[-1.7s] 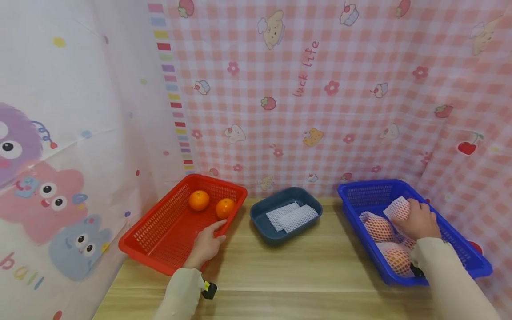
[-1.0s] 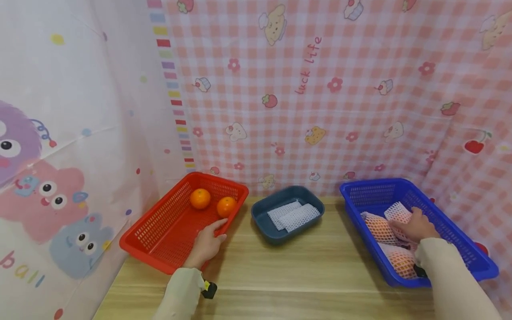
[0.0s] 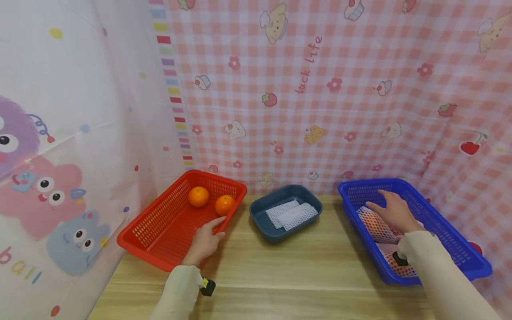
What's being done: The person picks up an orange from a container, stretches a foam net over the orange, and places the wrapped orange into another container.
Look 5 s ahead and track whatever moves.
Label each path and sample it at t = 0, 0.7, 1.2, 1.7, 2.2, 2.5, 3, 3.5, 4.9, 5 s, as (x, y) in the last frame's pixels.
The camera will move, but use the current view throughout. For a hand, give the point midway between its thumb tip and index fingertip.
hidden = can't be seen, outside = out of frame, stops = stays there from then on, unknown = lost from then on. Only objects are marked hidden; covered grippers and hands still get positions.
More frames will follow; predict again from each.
orange: (225, 205) (225, 205) (225, 205) (225, 205) (225, 205) (225, 205) (225, 204) (224, 207) (243, 205) (246, 211)
left hand: (226, 221) (226, 221) (226, 221) (223, 216) (206, 198) (211, 202) (225, 200) (226, 206) (247, 200) (251, 206)
right hand: (366, 195) (342, 212) (349, 220) stops

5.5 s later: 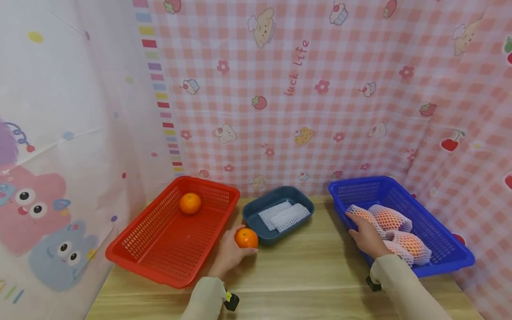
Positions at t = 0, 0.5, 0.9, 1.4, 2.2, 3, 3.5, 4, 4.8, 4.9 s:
white foam net: (290, 217) (290, 217) (290, 217) (290, 217) (290, 217) (290, 217) (281, 216) (280, 216) (289, 227) (290, 233)
left hand: (249, 233) (247, 239) (246, 237) (233, 220) (222, 227) stops
right hand: (342, 218) (342, 218) (343, 218) (343, 218) (341, 217) (290, 204) (286, 210) (290, 209) (295, 222) (295, 229)

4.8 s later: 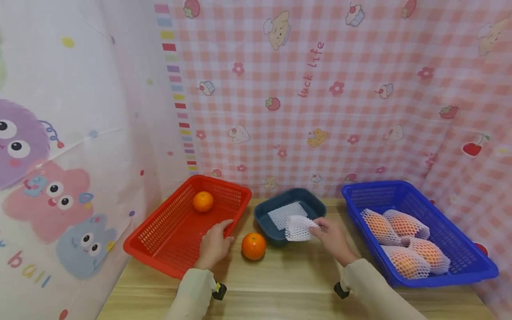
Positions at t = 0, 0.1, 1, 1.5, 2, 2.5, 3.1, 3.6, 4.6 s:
white foam net: (300, 228) (301, 235) (289, 251) (283, 250) (283, 248) (284, 249) (282, 247) stops
left hand: (233, 225) (233, 225) (275, 240) (273, 243) (278, 243) (279, 244) (276, 237) (274, 232) (256, 234)
right hand: (306, 224) (306, 231) (292, 248) (288, 245) (275, 228) (294, 238) (281, 238) stops

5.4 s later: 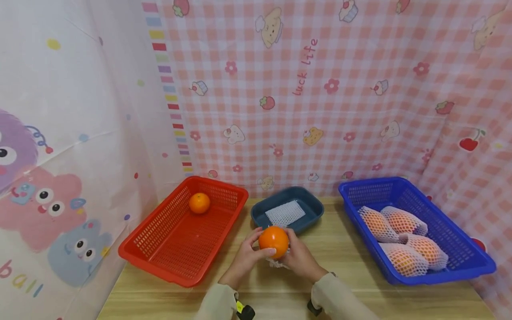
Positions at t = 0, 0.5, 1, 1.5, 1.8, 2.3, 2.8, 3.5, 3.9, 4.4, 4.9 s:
orange: (274, 243) (271, 244) (265, 245) (268, 243) (268, 241) (260, 238) (264, 235) (261, 229) (260, 230) (262, 235) (262, 236)
white foam net: (278, 259) (284, 246) (279, 248) (274, 245) (269, 231) (263, 227) (264, 227) (258, 224) (259, 225) (261, 228) (262, 229)
left hand: (270, 234) (269, 237) (266, 235) (263, 232) (264, 233) (257, 230) (257, 226) (251, 223) (254, 225) stops
right hand: (274, 239) (279, 232) (276, 235) (279, 227) (278, 226) (271, 234) (275, 230) (268, 238) (262, 244) (274, 227) (271, 234)

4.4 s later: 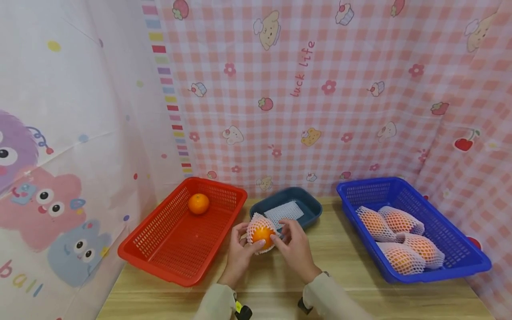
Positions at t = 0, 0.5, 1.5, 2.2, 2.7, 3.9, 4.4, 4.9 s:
orange: (261, 235) (261, 236) (265, 243) (271, 247) (280, 244) (380, 196) (394, 218) (391, 222)
white foam net: (260, 228) (261, 228) (266, 245) (272, 247) (281, 244) (380, 197) (394, 217) (390, 221)
left hand: (255, 227) (254, 227) (258, 234) (262, 233) (227, 226) stops
right hand: (273, 226) (270, 234) (266, 238) (267, 242) (277, 239) (374, 194) (390, 216) (386, 218)

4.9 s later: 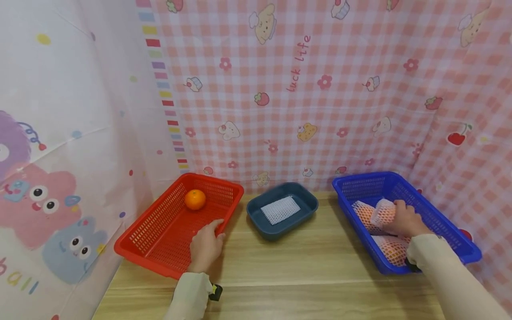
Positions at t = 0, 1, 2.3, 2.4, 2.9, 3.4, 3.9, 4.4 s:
orange: (386, 216) (396, 218) stops
white foam net: (385, 215) (396, 218) stops
left hand: (225, 223) (225, 223) (216, 211) (219, 211) (223, 227) (220, 233) (220, 240) (223, 238)
right hand: (381, 212) (344, 216) (350, 219) stops

